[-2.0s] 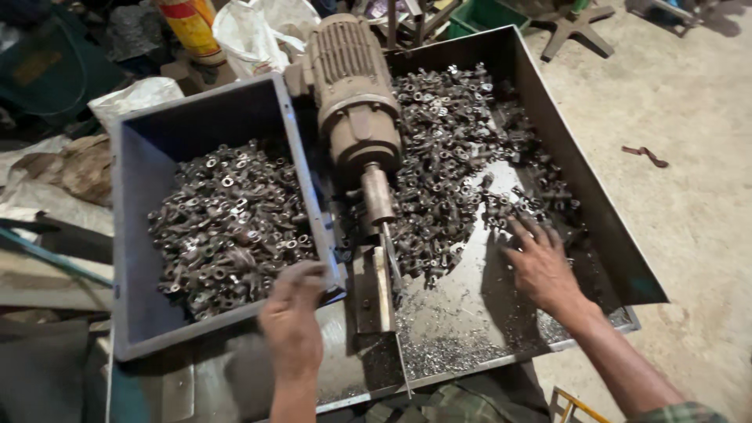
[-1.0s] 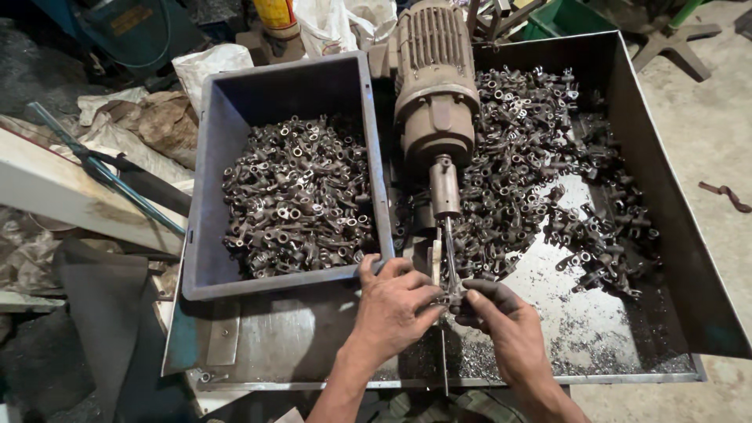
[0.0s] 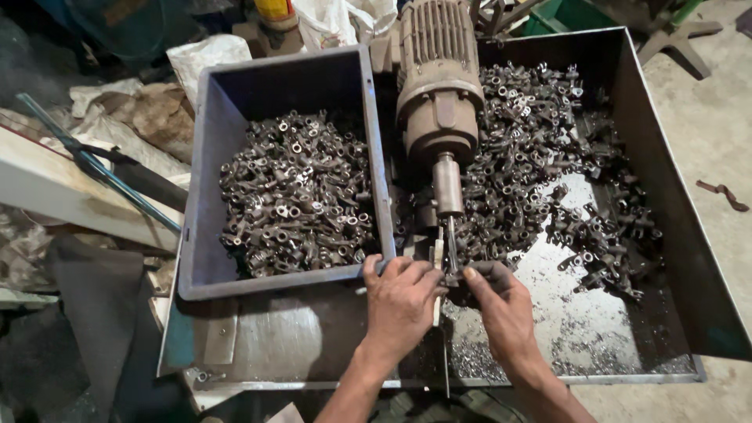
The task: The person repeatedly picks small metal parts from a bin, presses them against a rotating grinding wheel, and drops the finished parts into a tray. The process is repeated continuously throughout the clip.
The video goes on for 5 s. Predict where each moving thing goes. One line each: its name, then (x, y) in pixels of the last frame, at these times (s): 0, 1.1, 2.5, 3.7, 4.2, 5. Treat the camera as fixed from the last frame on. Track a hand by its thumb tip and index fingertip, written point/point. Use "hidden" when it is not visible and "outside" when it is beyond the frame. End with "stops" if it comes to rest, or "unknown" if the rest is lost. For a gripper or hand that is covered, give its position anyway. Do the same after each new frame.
small metal rocker arm: (452, 280) (377, 266) hidden hidden hidden hidden
small metal rocker arm: hidden hidden (456, 288) (451, 273) (431, 307) hidden
left hand: (440, 289)/(441, 274) (371, 268)/(373, 253) (445, 301)/(442, 286) (439, 281)/(439, 265) (418, 312)/(415, 297) (347, 218)/(333, 213)
right hand: (472, 272)/(464, 271) (542, 285)/(537, 257) (473, 297)/(467, 279) (468, 272)/(468, 254) (480, 315)/(486, 285) (535, 240)/(547, 228)

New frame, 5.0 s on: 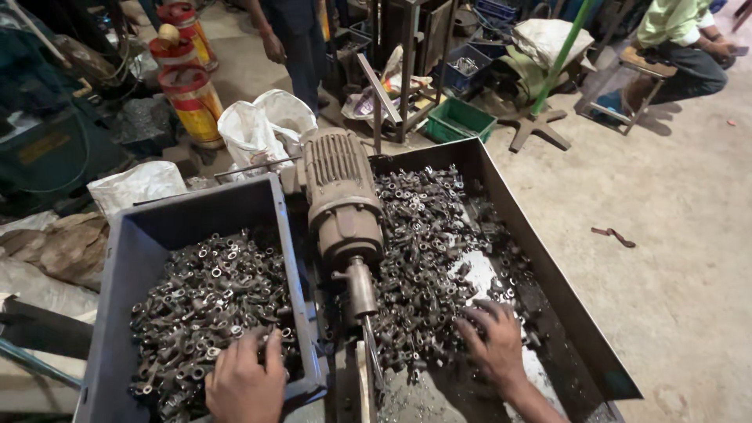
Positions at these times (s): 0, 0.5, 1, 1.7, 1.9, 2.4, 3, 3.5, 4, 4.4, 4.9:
heap of small metal parts: (429, 258) (423, 265) (425, 273) (425, 282) (430, 283) (429, 308) (428, 310) (418, 313) (423, 302) (418, 304) (423, 301)
left hand: (275, 332)/(260, 330) (276, 362)/(260, 366) (260, 389)/(243, 388) (268, 343)/(254, 362) (276, 335)/(262, 352) (284, 310)/(269, 324) outside outside/(534, 417) (492, 396)/(498, 381) (476, 416)/(481, 389) outside/(467, 397)
right hand: (453, 319)/(462, 304) (415, 184)/(422, 170) (406, 191)/(418, 180) (424, 213)/(427, 207) (429, 226)/(434, 225) (433, 258)/(433, 260) (430, 260)/(434, 259) (412, 282)/(407, 286) (397, 311)/(394, 305) (396, 366)/(390, 346) (459, 347)/(475, 318)

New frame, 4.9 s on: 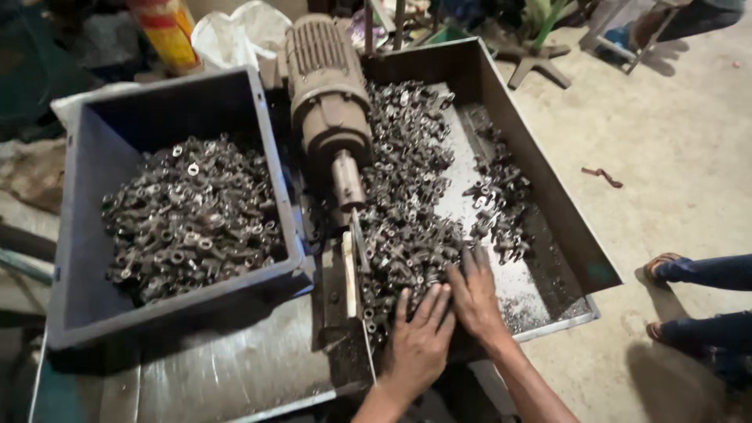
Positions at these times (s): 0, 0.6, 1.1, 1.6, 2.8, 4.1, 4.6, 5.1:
left hand: (447, 329)/(453, 305) (452, 330)/(458, 299) (444, 343)/(455, 303) (438, 334)/(452, 301) (439, 336)/(450, 306) (220, 353)/(212, 337) (258, 208)/(246, 191) (317, 205)/(290, 189)
right hand: (447, 260)/(465, 234) (451, 163)/(468, 129) (453, 173)/(454, 162) (469, 257)/(480, 230) (480, 252)/(481, 232) outside/(298, 393) (489, 354)/(477, 333) (461, 290)/(455, 277)

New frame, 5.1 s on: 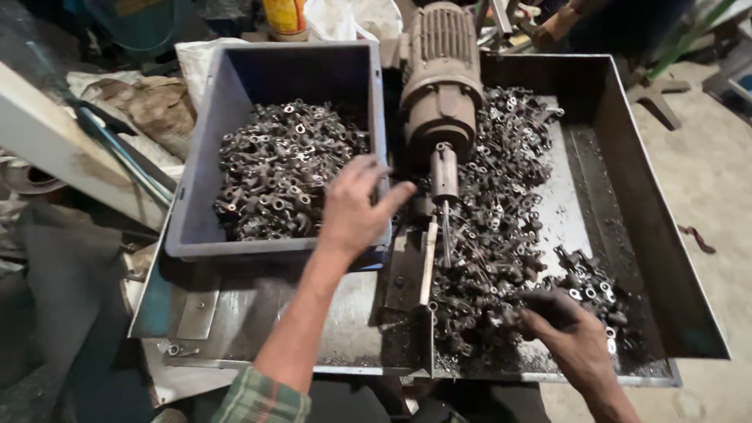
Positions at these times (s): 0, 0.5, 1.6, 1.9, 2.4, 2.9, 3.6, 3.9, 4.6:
small metal rocker arm: (505, 315) (456, 248) (452, 282) (455, 280) (451, 275) (446, 266) hidden hidden hidden
left hand: (410, 191)/(386, 170) (434, 229)/(411, 204) (436, 295)/(405, 252) (438, 292)/(407, 252) (441, 285)/(431, 248) (432, 278)/(428, 249) (394, 267)/(396, 247) unknown
right hand: (526, 314)/(522, 298) (474, 261)/(476, 245) (473, 284)/(481, 270) (475, 285)/(481, 270) (472, 281)/(476, 269) (463, 274)/(470, 257) (417, 233)/(421, 212) unknown

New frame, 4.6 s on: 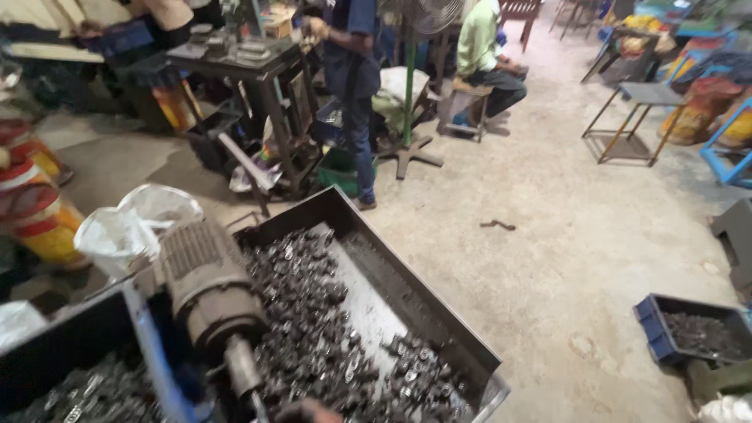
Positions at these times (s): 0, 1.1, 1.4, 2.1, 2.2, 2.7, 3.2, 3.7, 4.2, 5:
small metal rocker arm: hidden (425, 386) outside outside outside outside outside outside hidden hidden
small metal rocker arm: hidden hidden hidden hidden hidden hidden hidden hidden (416, 397) outside
right hand: outside/(269, 404) (425, 391)/(422, 378) outside outside outside outside (298, 422)/(295, 407) outside/(387, 409) (415, 415)/(410, 396) outside

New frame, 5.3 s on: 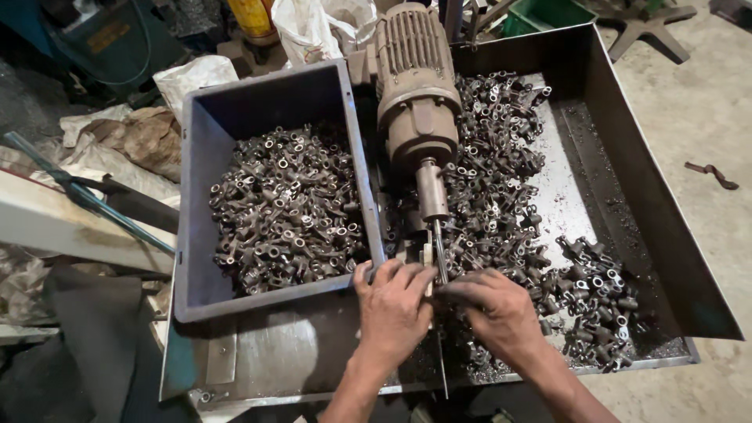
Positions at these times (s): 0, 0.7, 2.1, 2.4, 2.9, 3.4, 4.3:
small metal rocker arm: (441, 293) (456, 301) (440, 276) (434, 306) hidden hidden hidden
small metal rocker arm: hidden hidden hidden hidden (590, 262) (442, 284) (434, 298)
left hand: (434, 304)/(435, 273) (438, 307)/(439, 289) (423, 280)/(423, 269) (412, 302)/(417, 293) (412, 279)/(403, 261) (433, 294)/(429, 281) (418, 298)/(419, 291)
right hand: (461, 300)/(448, 280) (476, 308)/(470, 287) (456, 293)/(453, 264) (489, 286)/(490, 269) (586, 265)/(591, 259) (461, 282)/(457, 274) (453, 300)/(456, 283)

